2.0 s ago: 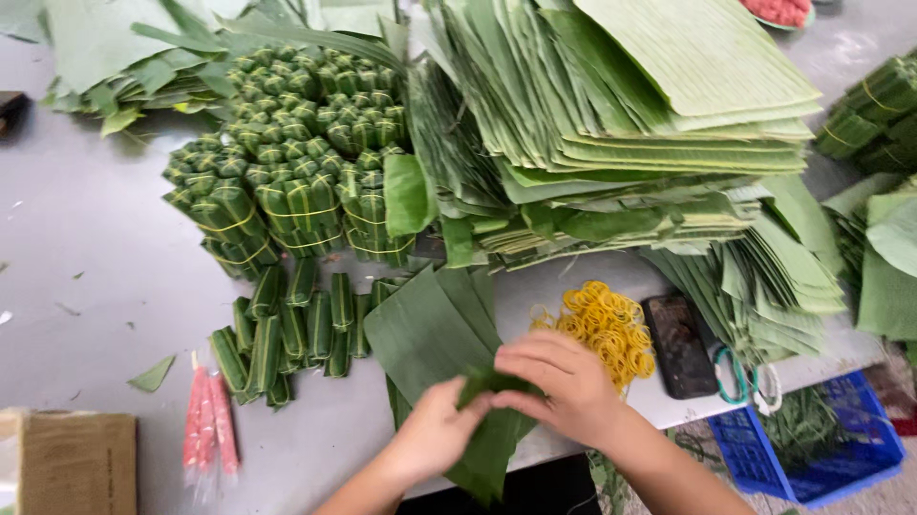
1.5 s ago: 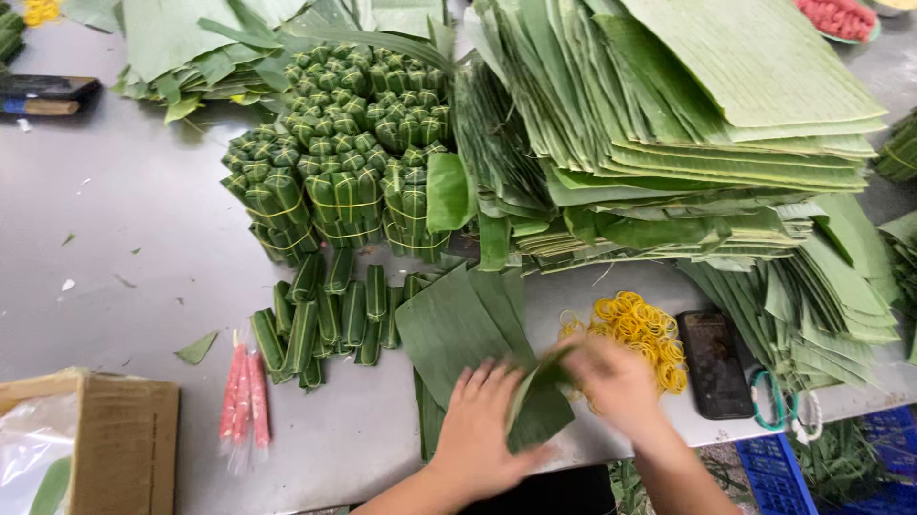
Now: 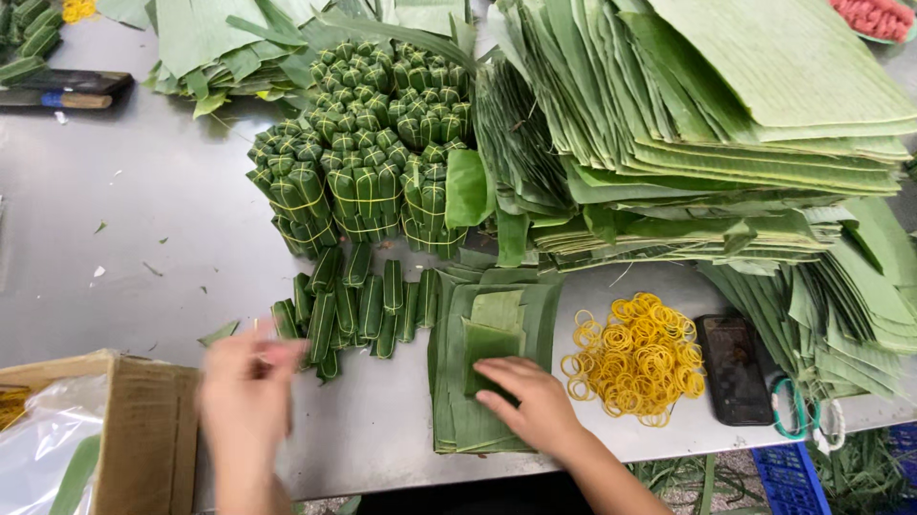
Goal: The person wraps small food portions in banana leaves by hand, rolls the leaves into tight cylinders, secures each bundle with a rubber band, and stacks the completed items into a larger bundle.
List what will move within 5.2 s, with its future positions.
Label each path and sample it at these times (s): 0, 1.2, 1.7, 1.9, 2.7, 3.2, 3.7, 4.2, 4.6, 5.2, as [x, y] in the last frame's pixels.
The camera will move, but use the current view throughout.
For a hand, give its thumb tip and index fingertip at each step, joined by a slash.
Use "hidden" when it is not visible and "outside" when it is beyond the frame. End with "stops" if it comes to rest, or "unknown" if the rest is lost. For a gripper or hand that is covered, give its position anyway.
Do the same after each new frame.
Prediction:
folded banana leaf piece: [494, 340] [501, 318] [501, 309] [498, 301] [489, 346] hidden hidden hidden hidden hidden
banana leaf wrapper roll: [490, 393] [490, 393] [490, 393] [490, 393] [498, 360] [490, 350] [493, 353] [487, 329] [477, 337] [485, 353]
left hand: [296, 353]/[276, 330] [497, 358]/[495, 346] [494, 338]/[491, 323] [494, 352]/[489, 345] [483, 428]/[485, 386] [487, 357]/[479, 345] [490, 360]/[480, 353] [483, 348]/[475, 316] [495, 350]/[483, 318] [500, 357]/[503, 349]
right hand: [482, 395]/[479, 365] [510, 366]/[511, 349] [513, 341]/[515, 325] [508, 346]/[507, 323] [519, 401]/[507, 365] [503, 387]/[501, 357] [505, 374]/[501, 347] [508, 348]/[495, 322] [508, 346]/[498, 313] [502, 409]/[481, 354]

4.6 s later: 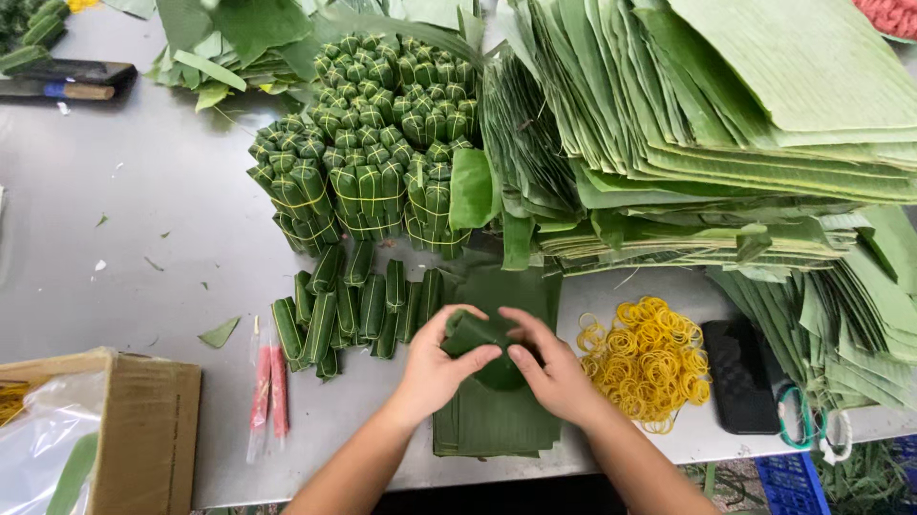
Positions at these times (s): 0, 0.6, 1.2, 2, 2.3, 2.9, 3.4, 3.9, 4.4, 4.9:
banana leaf wrapper roll: [477, 340] [485, 359] [520, 364] [515, 400] [526, 379] [542, 407] [531, 387] [530, 407] [504, 354] [500, 381]
yellow rubber band: hidden hidden hidden hidden hidden hidden hidden [549, 349] [501, 349] [498, 381]
left hand: [495, 355]/[484, 321] [500, 361]/[503, 353] [520, 424]/[506, 318] [504, 364]/[551, 382] [519, 439]/[507, 337] [543, 457]/[544, 352] [533, 441]/[519, 337] [523, 466]/[529, 355] [506, 384]/[517, 321] [530, 418]/[484, 342]
right hand: [509, 350]/[499, 316] [501, 415]/[481, 360] [536, 403]/[511, 342] [512, 395]/[510, 376] [534, 377]/[531, 341] [550, 357]/[537, 362] [624, 331]/[625, 327] [558, 342]/[535, 356] [505, 402]/[516, 396] [520, 370]/[503, 328]

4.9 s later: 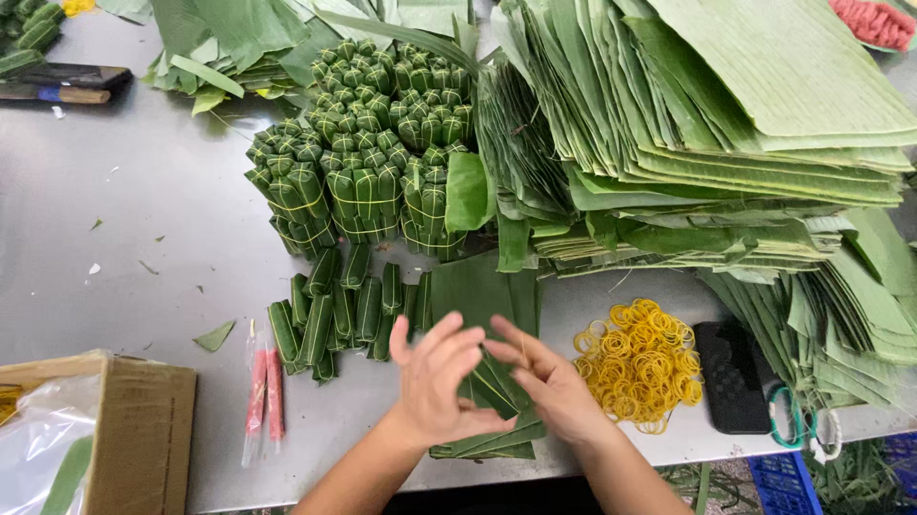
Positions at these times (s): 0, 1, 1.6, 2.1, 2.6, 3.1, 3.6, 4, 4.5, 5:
banana leaf wrapper roll: [493, 383] [365, 336] [366, 306] stops
pink meat stick in plastic: [255, 395] [255, 395] [255, 395] [255, 395] [255, 395] [255, 395] [255, 395] [255, 395] [255, 395] [253, 362]
large pale banana leaf sheet: [788, 64] [788, 64] [647, 208] [622, 207] [491, 280] [771, 30] [724, 97] stops
banana leaf strip: hidden hidden hidden [352, 250] [396, 262] [366, 296] [524, 398] [497, 438] [494, 308] [478, 326]
yellow rubber band: [491, 383] hidden [363, 313] hidden hidden hidden hidden hidden hidden hidden
left hand: [523, 420]/[476, 344] [375, 376]/[340, 290] [486, 280]/[519, 257] [359, 281]/[348, 253] [468, 327]/[496, 303] [385, 316]/[412, 271] [494, 376]/[524, 375] [508, 422]/[517, 417] [300, 375]/[294, 373] [287, 361]/[270, 361]
right hand: [513, 372]/[497, 332] [695, 207]/[695, 206] [569, 340]/[551, 323] [702, 315]/[701, 278] [605, 369]/[575, 339] [795, 162]/[782, 107] [541, 417]/[526, 388] [501, 437]/[507, 401] [505, 351]/[491, 336] [468, 389]/[462, 355]

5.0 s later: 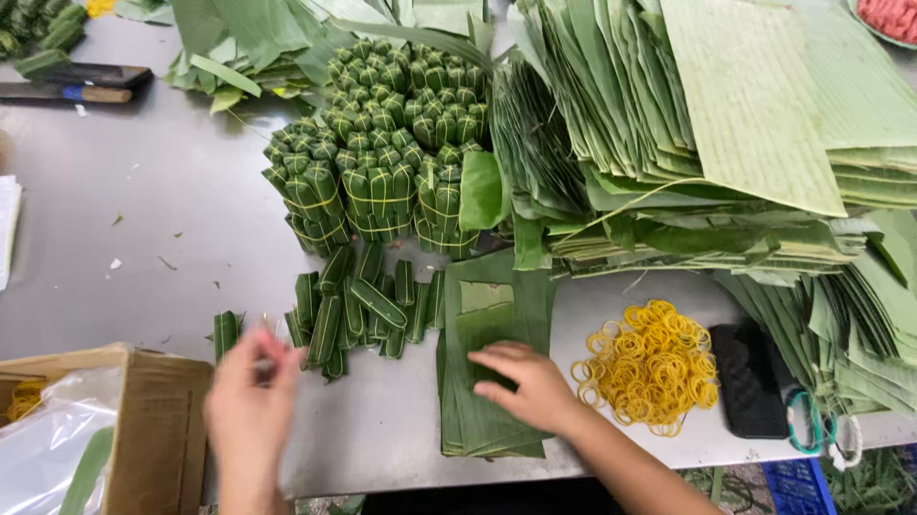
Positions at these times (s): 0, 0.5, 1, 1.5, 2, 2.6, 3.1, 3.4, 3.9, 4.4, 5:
pink meat stick in plastic: [265, 358] [487, 353] [488, 361] hidden hidden hidden hidden hidden hidden hidden hidden
banana leaf wrapper roll: [490, 393] [490, 393] [490, 393] [490, 393] [490, 393] [487, 397] [505, 389] [490, 354] [479, 363] [480, 351] [470, 351]
left hand: [298, 356]/[281, 356] [459, 351]/[450, 359] [478, 379]/[479, 366] [485, 366]/[483, 353] [486, 384]/[485, 368] [488, 458]/[489, 423] [490, 410]/[491, 391] [490, 344]/[482, 336] [483, 371]/[482, 349] [486, 358]/[486, 335] [476, 356]/[471, 339]
right hand: [477, 389]/[471, 355] [518, 355]/[530, 363] [504, 379]/[499, 362] [507, 366]/[506, 349] [503, 384]/[506, 365] [498, 373]/[495, 355] [519, 413]/[507, 359] [503, 358]/[505, 325] [502, 369]/[496, 346] [500, 355]/[498, 327] [495, 358]/[488, 336]

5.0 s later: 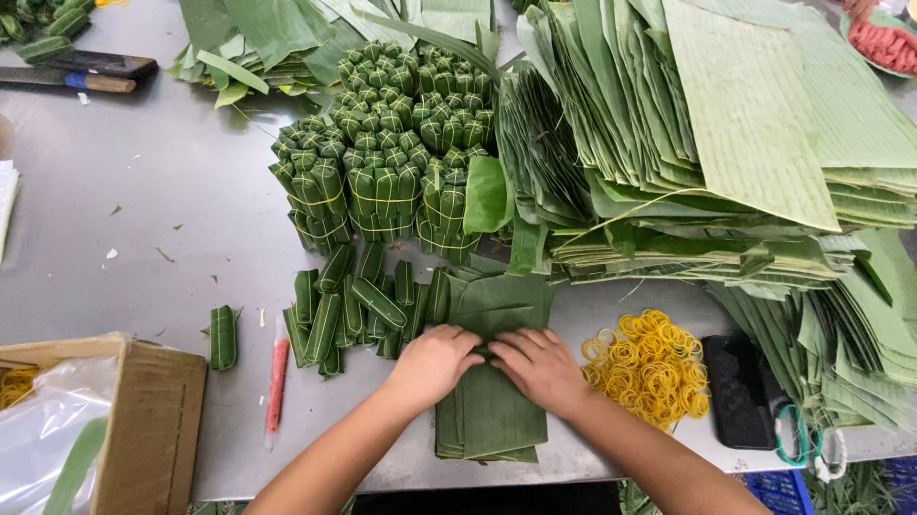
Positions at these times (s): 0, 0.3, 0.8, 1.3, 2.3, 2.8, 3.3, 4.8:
banana leaf wrapper roll: [484, 348] [484, 339] [490, 375] [502, 379] [520, 400] [519, 385] [533, 397] [548, 411]
left hand: [478, 361]/[474, 343] [470, 358]/[474, 329] [500, 390]/[504, 359] [503, 391]/[501, 326] [502, 378]/[535, 411] [499, 392]/[534, 362] [528, 406]/[541, 366] [548, 459]/[542, 375]
right hand: [496, 364]/[491, 341] [498, 356]/[494, 327] [498, 378]/[487, 348] [499, 429]/[507, 350] [520, 389]/[516, 382] [551, 383]/[523, 339] [536, 411]/[517, 397] [586, 363]/[553, 365]

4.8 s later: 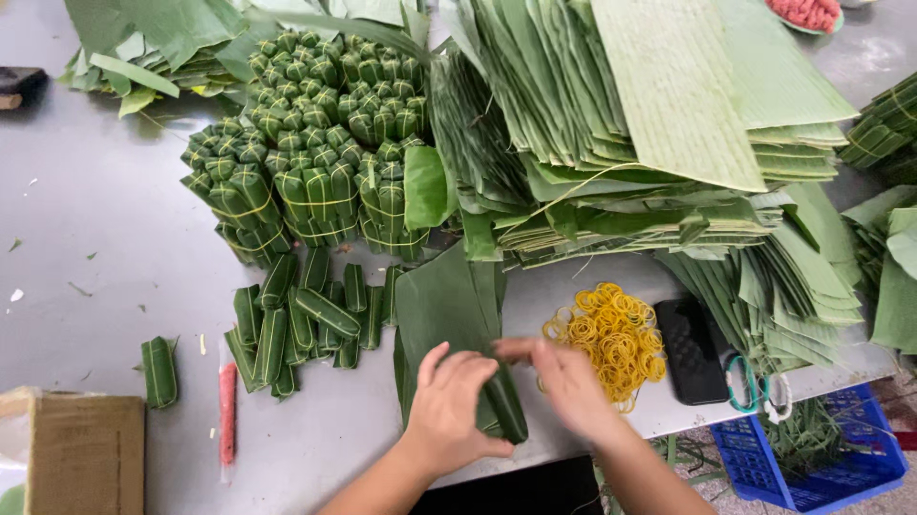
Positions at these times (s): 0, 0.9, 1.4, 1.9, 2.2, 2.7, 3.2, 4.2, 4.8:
large pale banana leaf sheet: [671, 86] [671, 86] [671, 86] [671, 86] [671, 86] [671, 86] [671, 86] [671, 86] [648, 66]
banana leaf wrapper roll: [503, 401] [489, 390] [502, 377] [451, 356] [459, 355] [445, 348] [450, 375] [395, 427] [323, 376]
yellow rubber band: hidden hidden [547, 358] [455, 354] [461, 355] [444, 348] [454, 375] hidden hidden
left hand: [509, 446]/[492, 365] [495, 446]/[481, 344] [509, 429]/[500, 332] [444, 392]/[461, 318] [464, 401]/[439, 309] [466, 392]/[448, 312] [478, 398]/[423, 341] [383, 480]/[401, 373] [312, 357]/[302, 308]
right hand: [535, 346]/[505, 352] [593, 308]/[602, 303] [552, 353]/[550, 340] [483, 362]/[477, 359] [499, 396]/[492, 399] [470, 401]/[476, 392] [497, 363]/[476, 315] [487, 357]/[481, 356] [659, 167]/[661, 142]

